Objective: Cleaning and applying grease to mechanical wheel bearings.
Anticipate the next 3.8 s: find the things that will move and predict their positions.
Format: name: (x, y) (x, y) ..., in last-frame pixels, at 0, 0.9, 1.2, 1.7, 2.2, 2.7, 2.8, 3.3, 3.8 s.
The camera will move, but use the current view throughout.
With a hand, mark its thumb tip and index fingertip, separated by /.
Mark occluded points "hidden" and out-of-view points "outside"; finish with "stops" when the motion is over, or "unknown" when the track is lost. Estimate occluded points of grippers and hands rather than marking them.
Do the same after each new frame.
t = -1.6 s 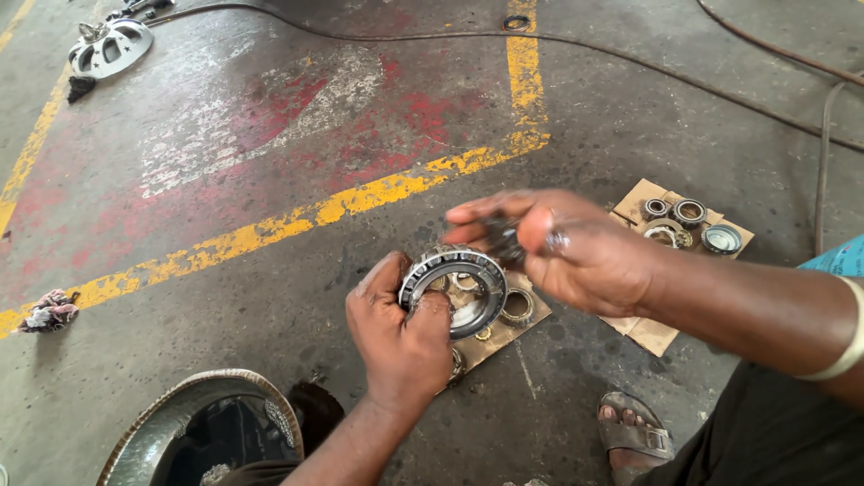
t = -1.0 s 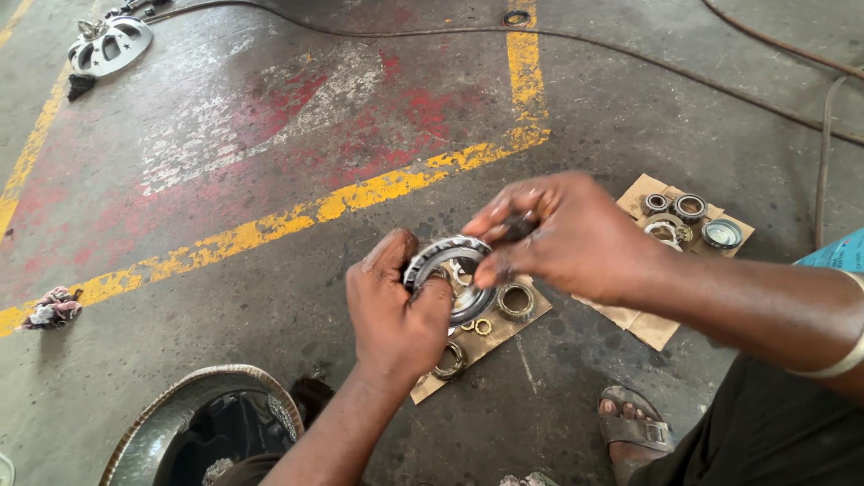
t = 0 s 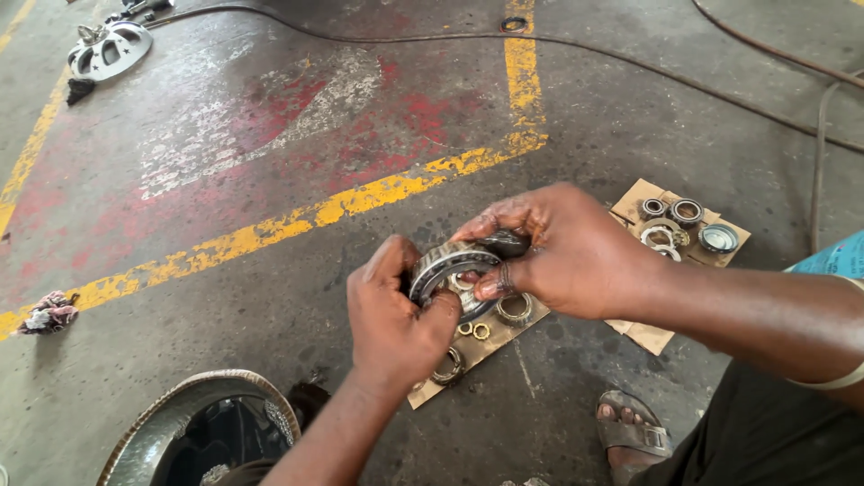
large steel tapered roller bearing: (456, 281) (461, 295) (453, 286) (453, 287) (440, 281) (451, 289) (452, 284) (471, 295) (434, 284)
left hand: (431, 280)/(409, 282) (437, 286)/(443, 280) (429, 288)/(423, 285) (427, 284)/(420, 280) (421, 282)/(417, 279) (431, 299)/(437, 281) (425, 296)/(417, 271) (454, 286)/(448, 283) (410, 280)/(400, 282)
right hand: (481, 285)/(460, 249) (535, 179)/(435, 238) (480, 282)/(435, 243) (490, 302)/(459, 246) (482, 273)/(468, 245) (502, 267)/(430, 245) (471, 298)/(443, 248) (493, 208)/(455, 216) (536, 175)/(484, 224)

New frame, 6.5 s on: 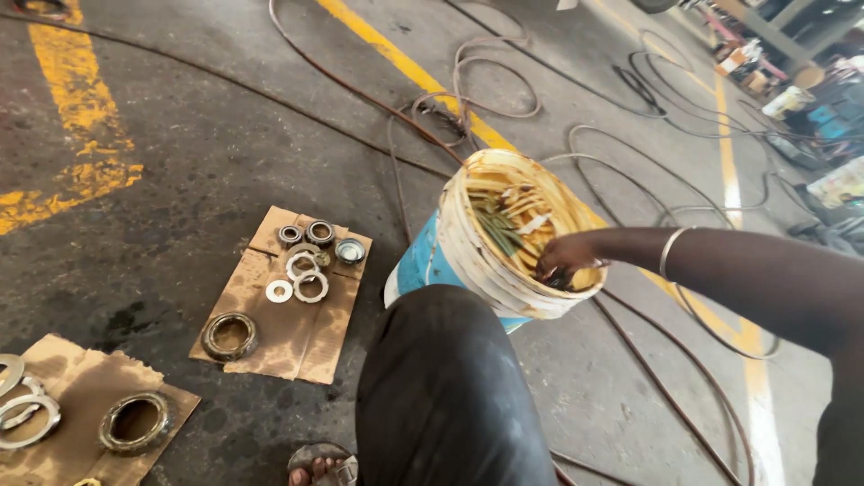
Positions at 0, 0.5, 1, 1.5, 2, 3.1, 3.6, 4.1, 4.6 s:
large steel tapered roller bearing: hidden hidden hidden outside outside outside (9, 451) (27, 484) (47, 464)
right hand: (557, 289)/(541, 286) (576, 215)/(567, 232) (557, 280)/(558, 293) (633, 144)/(539, 208) (320, 211)/(22, 386) (105, 400)/(107, 338) (275, 182)/(119, 296) outside (129, 436)/(67, 376)

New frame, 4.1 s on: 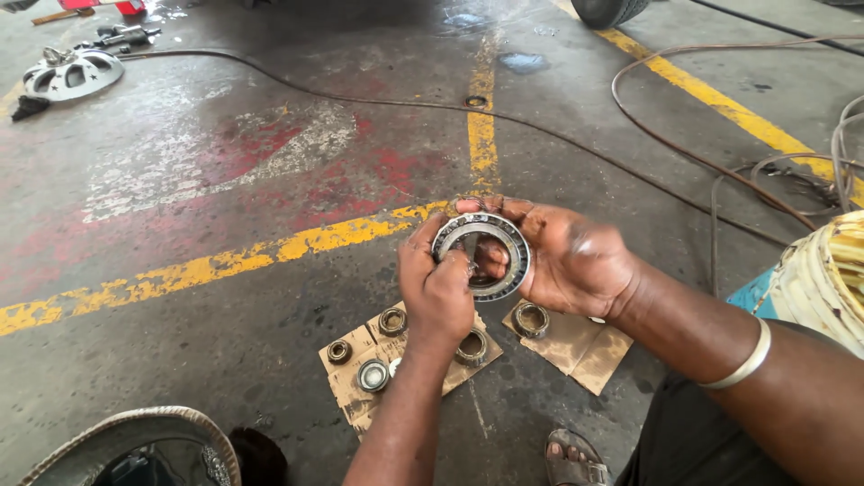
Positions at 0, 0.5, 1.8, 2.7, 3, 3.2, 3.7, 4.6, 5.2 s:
large steel tapered roller bearing: (481, 257) (479, 260) (474, 263) (488, 263) (451, 253) (490, 264) (471, 257) (483, 263) (478, 265)
left hand: (456, 256)/(445, 220) (459, 257)/(453, 254) (456, 262)/(456, 240) (468, 264)/(463, 256) (428, 254)/(407, 225) (470, 253)/(468, 234) (450, 261)/(447, 244) (464, 262)/(483, 251) (463, 256)/(453, 259)
right hand: (550, 222)/(467, 211) (502, 265)/(490, 231) (490, 270)/(463, 235) (506, 219)/(462, 247) (537, 198)/(504, 232) (564, 166)/(464, 214) (492, 268)/(479, 233) (553, 204)/(464, 212) (501, 259)/(496, 234)

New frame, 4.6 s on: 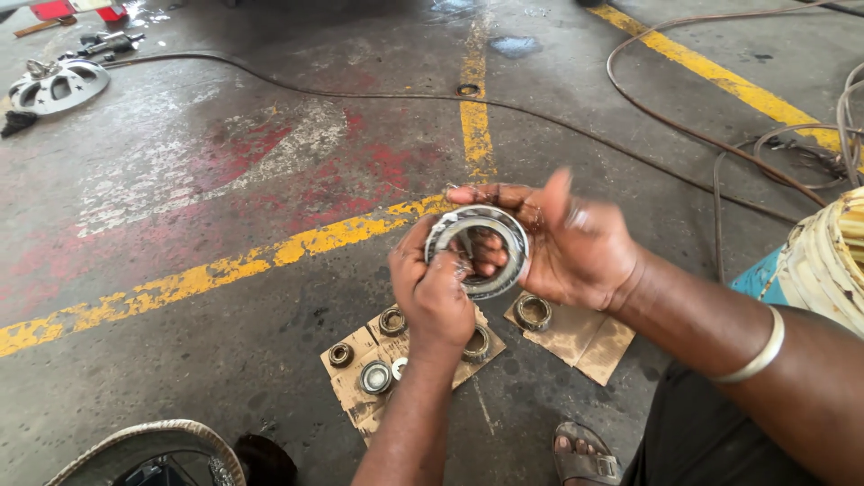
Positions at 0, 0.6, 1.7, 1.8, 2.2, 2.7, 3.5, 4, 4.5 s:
large steel tapered roller bearing: (477, 252) (473, 254) (475, 253) (474, 250) (459, 242) (461, 281) (533, 296) (537, 296) (508, 270)
left hand: (456, 252)/(477, 240) (456, 246)/(446, 249) (454, 248)/(461, 231) (456, 245)/(452, 237) (442, 236)/(435, 235) (448, 229)/(466, 232) (511, 271)/(532, 264) (512, 266)/(523, 257) (489, 252)/(500, 248)
right hand: (546, 187)/(455, 199) (496, 246)/(490, 220) (500, 246)/(466, 221) (491, 258)/(472, 229) (493, 247)/(491, 218) (475, 388)/(441, 250) (532, 246)/(459, 148) (528, 237)/(560, 116) (560, 229)/(482, 197)

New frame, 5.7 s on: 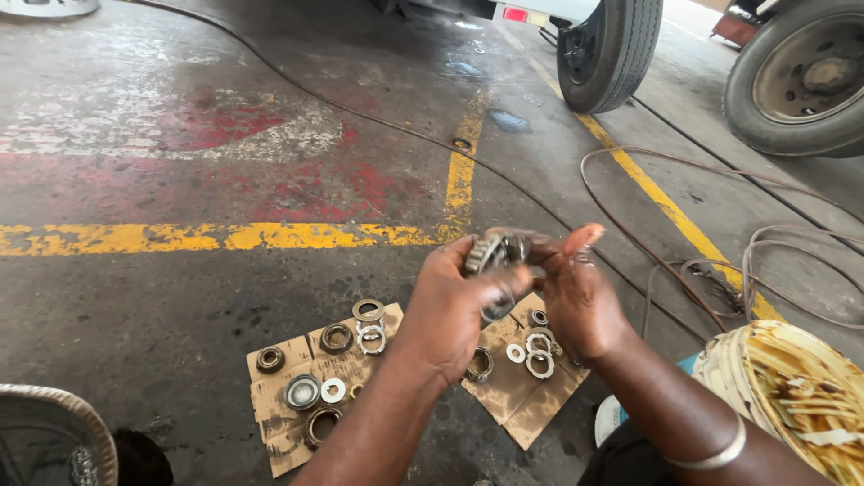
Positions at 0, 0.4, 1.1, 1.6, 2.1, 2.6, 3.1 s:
large steel tapered roller bearing: (493, 273) (486, 260) (497, 268) (496, 263) (499, 257) (513, 280) (529, 285)
left hand: (515, 281)/(518, 254) (433, 218)/(482, 202) (410, 216)/(466, 216) (420, 217)/(477, 197) (401, 212)/(504, 217) (414, 215)/(528, 233) (421, 214)/(535, 252)
right hand: (589, 235)/(508, 238) (520, 317)/(520, 217) (628, 294)/(550, 239) (592, 242)/(530, 235) (549, 390)/(501, 261) (593, 352)/(510, 246) (593, 379)/(514, 288)

